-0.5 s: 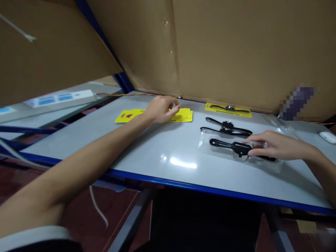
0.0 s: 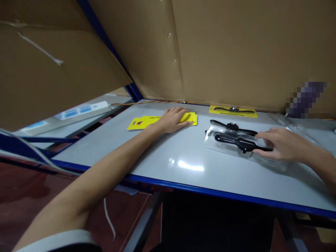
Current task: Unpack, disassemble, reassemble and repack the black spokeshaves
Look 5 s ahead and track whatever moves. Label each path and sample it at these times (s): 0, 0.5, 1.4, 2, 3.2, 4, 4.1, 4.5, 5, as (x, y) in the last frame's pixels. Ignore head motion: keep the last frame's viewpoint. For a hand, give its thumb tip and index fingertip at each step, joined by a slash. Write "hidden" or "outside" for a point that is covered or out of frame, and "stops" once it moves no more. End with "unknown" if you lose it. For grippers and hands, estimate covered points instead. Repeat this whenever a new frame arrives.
black spokeshave: (245, 144) (244, 143) (240, 138) (236, 140) (236, 140) (232, 139) (232, 139) (228, 139) (235, 141)
clear plastic blister shell: (244, 148) (243, 147) (238, 142) (234, 144) (235, 144) (231, 144) (231, 144) (228, 144) (237, 145)
yellow and white backing card: (164, 120) (164, 118) (162, 132) (171, 130) (174, 135) (183, 134) (183, 134) (187, 132) (203, 137)
left hand: (192, 122)/(190, 113) (194, 120)/(191, 106) (191, 130)/(190, 125) (196, 140)/(196, 128) (204, 138)/(192, 137) (213, 136)/(202, 139) (213, 136)/(202, 140) (218, 136)/(211, 139) (240, 140)/(236, 142)
right hand: (253, 150)/(257, 146) (253, 145)/(248, 137) (247, 142)/(243, 134) (245, 145)/(240, 136) (245, 143)/(240, 137) (240, 142)/(236, 134) (239, 142)/(235, 133) (238, 142)/(232, 131) (237, 140)/(232, 135)

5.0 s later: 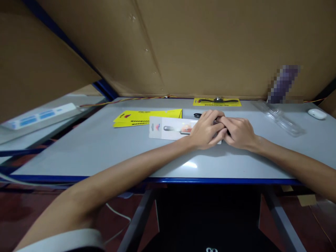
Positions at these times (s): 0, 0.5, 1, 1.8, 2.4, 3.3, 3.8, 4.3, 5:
black spokeshave: (220, 130) (228, 130) (227, 136) (224, 126) (225, 128) (225, 127) (226, 126) hidden hidden
clear plastic blister shell: (222, 134) (232, 134) (231, 141) (228, 130) (229, 133) (229, 132) (230, 132) (234, 134) hidden
yellow and white backing card: (185, 130) (188, 132) (192, 127) (180, 132) (182, 132) (182, 133) (183, 133) (190, 135) (196, 131)
left hand: (223, 128)/(221, 131) (217, 126)/(217, 116) (217, 133)/(215, 120) (212, 130)/(206, 120) (215, 132)/(208, 120) (208, 131)/(213, 122) (209, 131)/(211, 121) (220, 135)/(205, 127) (212, 128)/(200, 127)
right hand: (221, 129)/(217, 125) (234, 118)/(237, 121) (238, 137)/(249, 139) (233, 121)/(237, 124) (232, 127)/(234, 126) (230, 130)/(231, 127) (229, 129)/(232, 126) (220, 131)/(234, 130) (224, 132)/(223, 130)

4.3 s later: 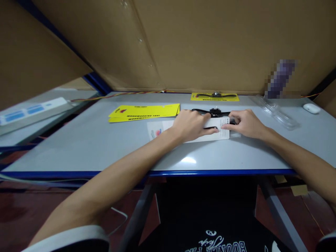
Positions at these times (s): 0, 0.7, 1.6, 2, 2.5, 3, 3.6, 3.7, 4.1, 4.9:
clear plastic blister shell: (233, 129) hidden hidden hidden hidden hidden (216, 103) stops
yellow and white backing card: (188, 130) (195, 126) (195, 122) (209, 96) (222, 94) (221, 95) (215, 106) stops
yellow and white backing card: (145, 111) (145, 111) (145, 111) (145, 111) (145, 111) (145, 111) (143, 111) (143, 110) (144, 109) (153, 113)
left hand: (219, 130)/(203, 122) (210, 123)/(199, 122) (207, 113)/(197, 116) (185, 86)/(181, 73) (181, 93)/(179, 97) (179, 98)/(177, 103) (182, 104)/(181, 104) (182, 103)/(181, 104) (182, 100)/(180, 103) (206, 123)/(206, 119)
right hand: (219, 126)/(232, 125) (223, 127)/(221, 125) (225, 126)/(217, 121) (239, 104)/(233, 100) (245, 100)/(240, 98) (246, 102)/(242, 99) (240, 111)/(236, 108) (239, 111)/(233, 109) (239, 109)/(234, 109) (257, 100)/(262, 93)

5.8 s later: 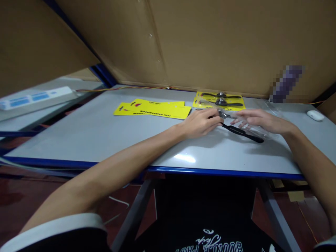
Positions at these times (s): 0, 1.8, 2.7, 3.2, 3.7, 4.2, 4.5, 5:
black spokeshave: (234, 130) (233, 122) (229, 123) (232, 123) (240, 123) (243, 118) stops
clear plastic blister shell: (234, 122) (232, 127) (228, 127) (231, 127) (240, 127) (242, 122) stops
yellow and white backing card: (158, 109) (158, 109) (154, 106) (174, 106) (191, 116) (175, 112) (176, 113) (178, 112)
yellow and white backing card: (144, 112) (144, 112) (144, 112) (144, 110) (158, 100) stops
left hand: (219, 123)/(221, 123) (181, 93)/(178, 100) (188, 92)/(178, 102) (202, 91)/(193, 100) (209, 115)/(206, 111) (200, 108)/(191, 107) (201, 109)/(193, 107) (202, 109)/(195, 107)
right hand: (239, 123)/(228, 120) (238, 123)/(236, 120) (235, 119)/(233, 122) (235, 119)/(236, 123) (241, 118)/(244, 122) (244, 114)/(250, 118) stops

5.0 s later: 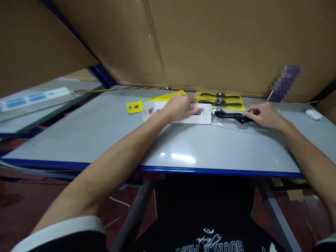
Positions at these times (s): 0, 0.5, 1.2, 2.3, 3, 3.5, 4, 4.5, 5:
black spokeshave: (241, 118) (242, 120) (237, 122) (220, 118) (213, 120) stops
clear plastic blister shell: (240, 122) (241, 123) (236, 126) (221, 123) (215, 125) stops
yellow and white backing card: (177, 112) (178, 118) (181, 117) (175, 111) (171, 112) (173, 112) (175, 112) stops
left hand: (201, 110)/(194, 107) (202, 113)/(192, 117) (207, 113)/(201, 112) (202, 109)/(195, 110) (204, 108)/(198, 111) (207, 109)/(201, 111) stops
right hand: (242, 113)/(247, 118) (241, 113)/(249, 120) (239, 115)/(244, 121) (236, 120)/(246, 125) (234, 121)/(242, 125) (232, 122)/(240, 125) (229, 123)/(239, 126) stops

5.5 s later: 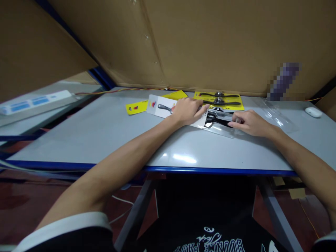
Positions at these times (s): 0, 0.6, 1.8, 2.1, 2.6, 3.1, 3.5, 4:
black spokeshave: (211, 119) (215, 120) (229, 116) (230, 116) (232, 116) hidden hidden hidden
clear plastic blister shell: (214, 125) (219, 126) (236, 122) (236, 123) (237, 121) hidden hidden hidden
yellow and white backing card: (177, 111) (177, 120) (194, 134) (194, 133) (198, 133) (201, 134) stops
left hand: (207, 106)/(199, 111) (199, 114)/(192, 112) (212, 128)/(194, 127) (213, 128)/(195, 127) (218, 127)/(201, 128) (221, 128)/(203, 127) (221, 127)/(205, 129) (222, 127)/(202, 127)
right hand: (227, 124)/(235, 125) (237, 119)/(242, 122) (244, 106)/(241, 112) (239, 109)/(237, 115) (234, 112)/(234, 120) (229, 121)/(227, 118) (233, 117)/(226, 118) (228, 119)/(227, 117)

